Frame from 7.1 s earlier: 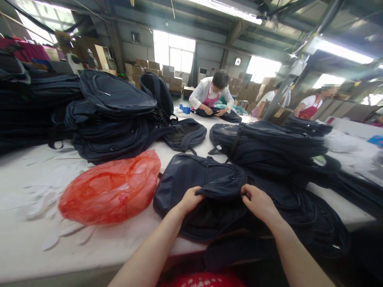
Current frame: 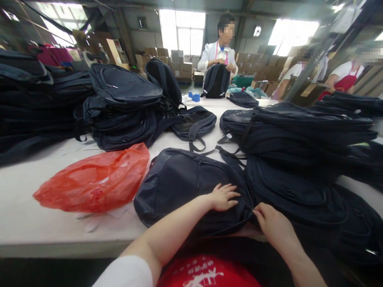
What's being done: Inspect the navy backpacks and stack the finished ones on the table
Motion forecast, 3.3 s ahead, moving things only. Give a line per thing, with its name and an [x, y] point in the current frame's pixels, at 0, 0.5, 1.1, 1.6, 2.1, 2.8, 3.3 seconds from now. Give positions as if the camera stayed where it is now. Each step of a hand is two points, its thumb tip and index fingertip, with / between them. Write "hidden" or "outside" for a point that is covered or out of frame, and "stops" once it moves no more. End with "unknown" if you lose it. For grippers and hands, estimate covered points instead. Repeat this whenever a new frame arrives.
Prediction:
left hand: [239, 203]/[241, 196] [246, 208]/[237, 203] [254, 206]/[238, 202] [252, 197]/[245, 197] [256, 190]/[246, 191] [226, 239]/[216, 223] [225, 218]/[223, 216]
right hand: [256, 211]/[257, 216] [254, 203]/[253, 205] [253, 209]/[253, 212] [251, 222]/[249, 228] [211, 246]/[210, 249] [204, 250]/[205, 253] [199, 244]/[202, 245]

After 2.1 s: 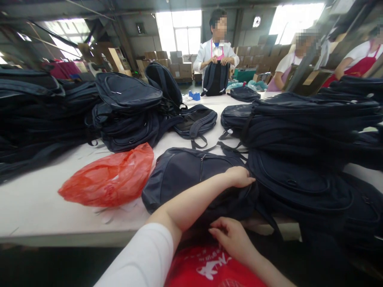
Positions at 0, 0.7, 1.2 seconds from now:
left hand: [255, 181]/[246, 183] [226, 226]/[218, 213] [224, 207]/[224, 207]
right hand: [212, 233]/[212, 236] [207, 237]/[208, 240] [201, 231]/[205, 233]

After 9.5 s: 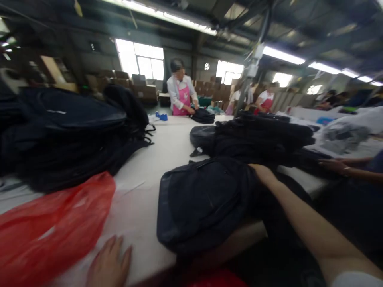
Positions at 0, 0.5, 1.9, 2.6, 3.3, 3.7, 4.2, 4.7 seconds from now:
navy backpack: [206, 201] [206, 199] [202, 177] [207, 194] [207, 196] [205, 203] [186, 205] [183, 211]
left hand: [127, 249]/[125, 240] [188, 234]/[188, 217] [176, 175]/[172, 185] [206, 207]/[202, 215] [207, 217]/[205, 222] [194, 247]/[198, 239] [179, 255]/[183, 234] [218, 248]/[215, 233]
right hand: [248, 170]/[244, 167] [233, 212]/[229, 206] [187, 173]/[192, 174] [239, 207]/[229, 206] [244, 193]/[245, 202] [249, 159]/[248, 161] [233, 179]/[232, 181] [237, 190]/[235, 192]

